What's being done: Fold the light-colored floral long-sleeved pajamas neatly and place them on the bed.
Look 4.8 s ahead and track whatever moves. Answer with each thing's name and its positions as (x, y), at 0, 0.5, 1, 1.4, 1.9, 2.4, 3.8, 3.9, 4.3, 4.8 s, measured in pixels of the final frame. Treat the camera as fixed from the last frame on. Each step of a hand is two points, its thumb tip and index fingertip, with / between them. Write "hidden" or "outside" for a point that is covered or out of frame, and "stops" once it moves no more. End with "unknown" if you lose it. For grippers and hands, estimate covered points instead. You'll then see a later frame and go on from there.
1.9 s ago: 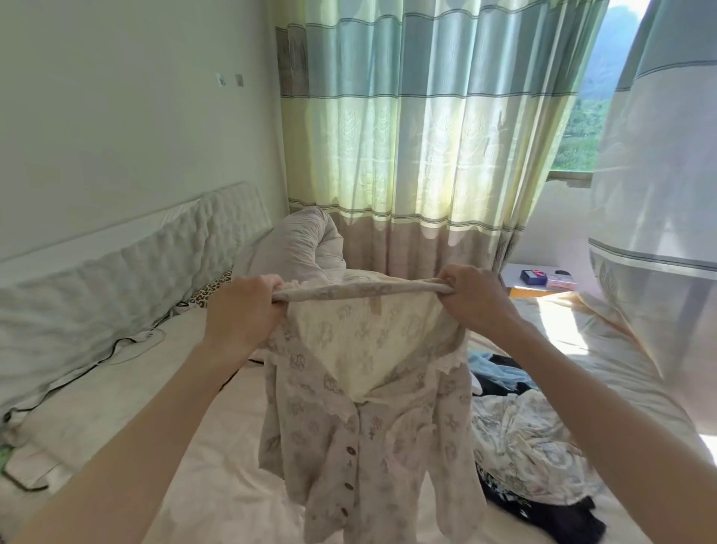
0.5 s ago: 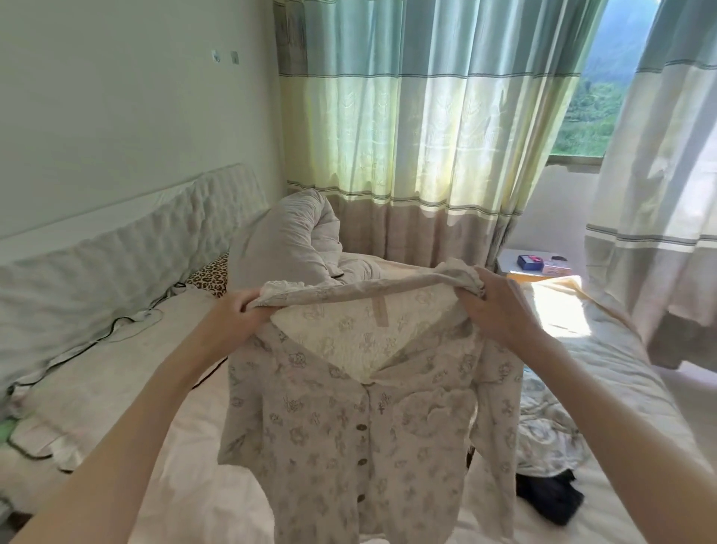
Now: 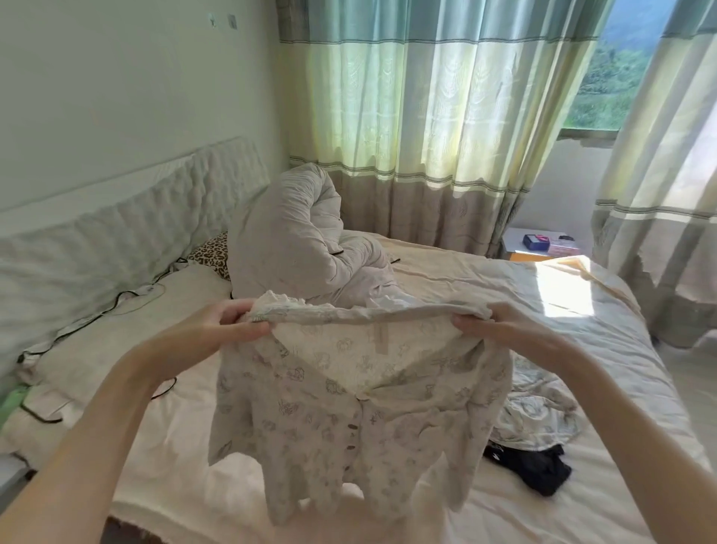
light floral long-sleeved pajama top: (358, 409) (379, 411) (399, 407) (411, 399) (403, 398) (328, 397) (329, 426) (329, 426) (330, 424) (335, 404)
left hand: (275, 335)/(294, 316) (262, 249)/(266, 260) (290, 320)/(281, 323) (289, 296)/(273, 302) (284, 267)/(271, 275) (281, 317)/(271, 328) (317, 366)/(316, 349) (318, 370)/(318, 353) (311, 360)/(307, 349) (358, 331)/(352, 340)
right hand: (443, 320)/(456, 326) (479, 296)/(458, 293) (468, 273)/(484, 283) (480, 283)/(513, 293) (456, 265)/(487, 275) (373, 316)/(384, 324) (353, 360)/(355, 344) (354, 359)/(358, 343) (361, 345)/(361, 347) (364, 348)/(361, 347)

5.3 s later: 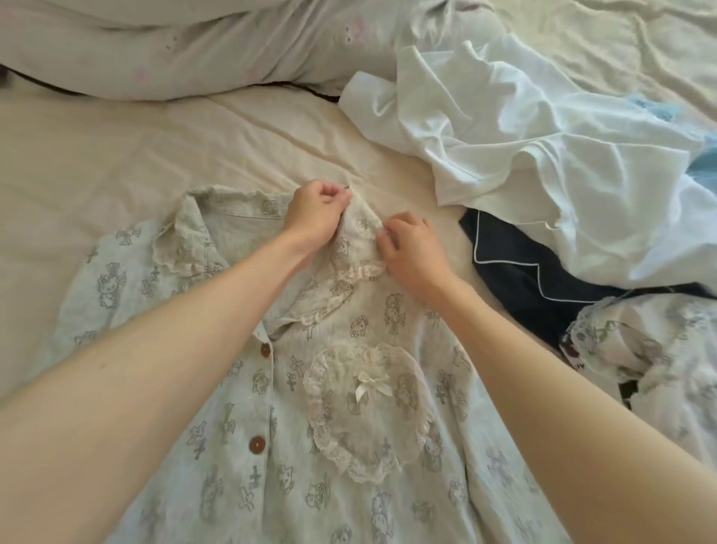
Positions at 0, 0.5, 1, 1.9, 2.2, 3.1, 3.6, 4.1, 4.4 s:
light floral long-sleeved pajama top: (280, 443) (278, 510) (278, 510) outside outside outside outside outside (300, 539)
left hand: (351, 190)/(345, 191) (294, 476)/(305, 415) outside outside outside outside outside outside outside
right hand: (382, 229)/(380, 229) (378, 518)/(386, 456) outside outside outside outside outside outside outside

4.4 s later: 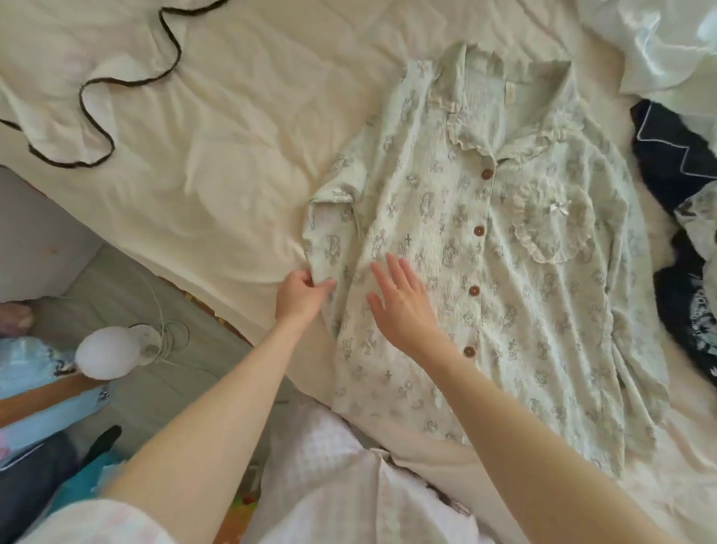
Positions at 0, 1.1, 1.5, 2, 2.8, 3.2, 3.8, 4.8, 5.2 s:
light floral long-sleeved pajama top: (479, 278) (474, 267) (457, 246) (449, 240) (464, 242) (486, 261) (467, 264) (480, 260) (497, 258)
left hand: (333, 278)/(324, 282) (301, 188)/(293, 158) (186, 70)/(189, 80) (183, 137)/(142, 132) (379, 183)/(401, 169) (457, 314)/(477, 273) (430, 294)/(459, 262) (430, 289)/(432, 270) (386, 216)/(370, 193)
right hand: (370, 290)/(374, 258) (351, 217)/(356, 198) (332, 184)/(344, 153) (284, 180)/(294, 150) (432, 165)/(383, 193) (533, 295)/(534, 293) (493, 271)/(493, 277) (597, 340)/(620, 329) (488, 167)/(495, 147)

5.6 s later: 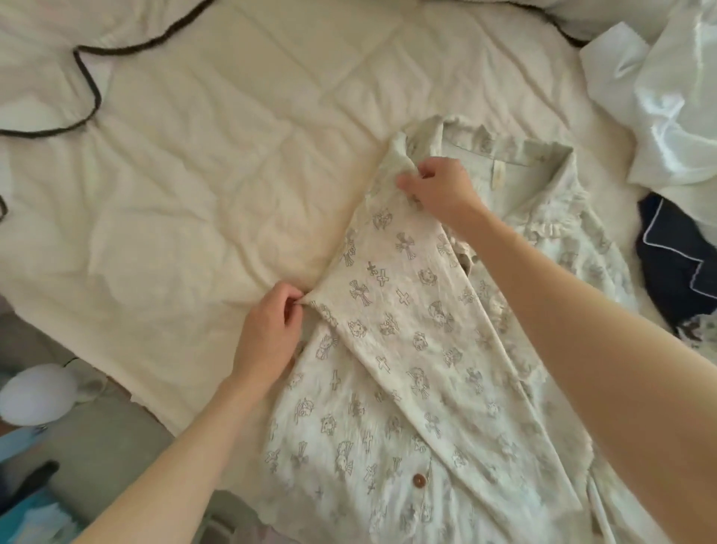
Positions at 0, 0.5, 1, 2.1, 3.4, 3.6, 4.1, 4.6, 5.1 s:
light floral long-sleeved pajama top: (448, 359) (439, 348) (445, 371) (501, 412) (523, 436) (514, 433) (473, 406) (496, 434) (451, 389)
left hand: (297, 302)/(303, 301) (299, 304)/(297, 301) (265, 313)/(268, 289) (544, 517)/(540, 496) outside/(567, 533) outside (397, 442)/(400, 429) (380, 455)/(403, 455) (303, 388)/(299, 370)
right hand: (401, 178)/(410, 189) (371, 165)/(384, 146) (355, 308)/(364, 263) outside outside outside (571, 476)/(541, 467) (588, 366)/(555, 358) (592, 360)/(567, 357)

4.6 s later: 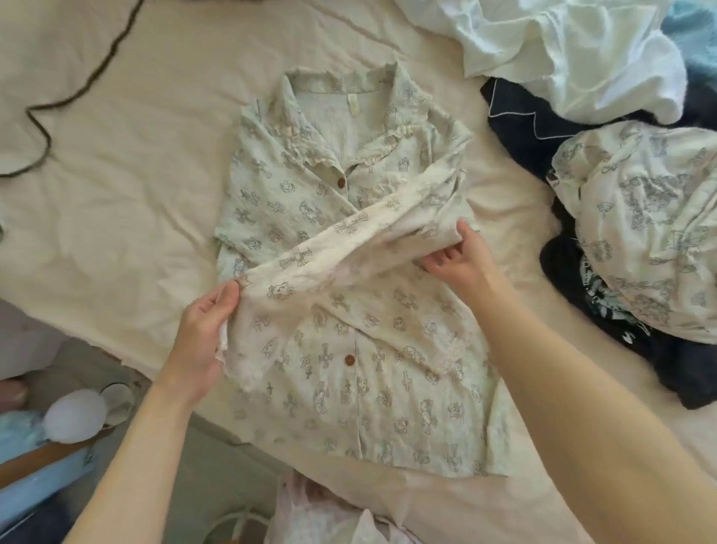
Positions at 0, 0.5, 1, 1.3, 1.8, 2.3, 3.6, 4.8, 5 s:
light floral long-sleeved pajama top: (353, 269) (345, 269) (349, 270) (356, 263) (362, 261) (357, 264) (325, 266) (352, 308) (356, 337)
left hand: (236, 280)/(262, 284) (231, 302)/(232, 296) (397, 156)/(397, 147) (427, 123)/(414, 131) (429, 140)/(418, 135) (338, 209)/(333, 198) (231, 310)/(230, 317) (228, 485)/(227, 470) (219, 532)/(218, 519)
right hand: (451, 218)/(433, 226) (456, 214)/(441, 221) (454, 226)/(444, 225) (473, 225)/(457, 225) (456, 227)/(453, 230) (432, 269)/(439, 275) (280, 356)/(284, 355) (524, 469)/(523, 465) (558, 507)/(547, 499)

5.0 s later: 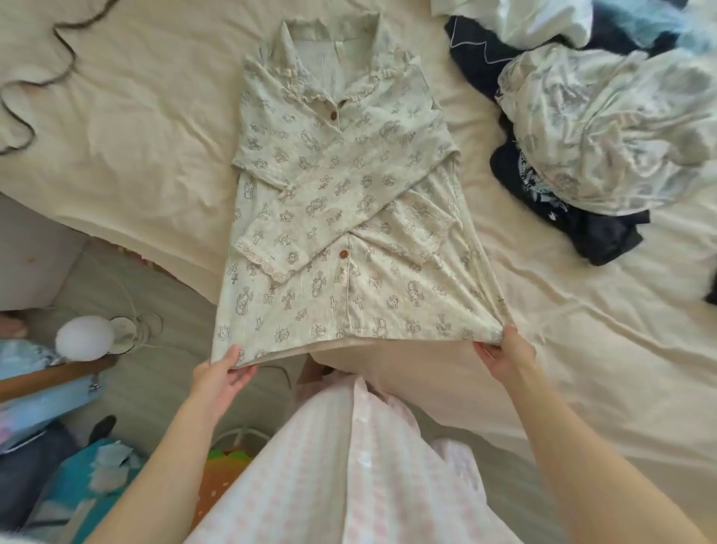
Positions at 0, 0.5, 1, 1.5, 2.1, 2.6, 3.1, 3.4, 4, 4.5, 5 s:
light floral long-sleeved pajama top: (347, 200) (344, 193) (339, 102) (339, 129) (338, 166) (341, 162) (399, 148) (400, 157) (407, 167) (407, 202) (400, 179)
left hand: (242, 351)/(239, 348) (215, 284)/(215, 283) (195, 28)/(200, 29) (241, 195)/(247, 209) (236, 227)/(234, 233) (239, 202)/(232, 199) (444, 201)/(446, 190) (365, 240)/(381, 194) (362, 254)/(388, 216) (351, 274)/(386, 243) (348, 161)/(356, 142)
right hand: (497, 325)/(492, 329) (537, 265)/(519, 266) outside/(470, 14) (440, 191)/(425, 211) (448, 233)/(448, 233) (324, 235)/(326, 209) (486, 176)/(450, 182) (449, 192)/(445, 192) (446, 214)/(455, 216) (445, 263)/(443, 266) (468, 154)/(459, 168)

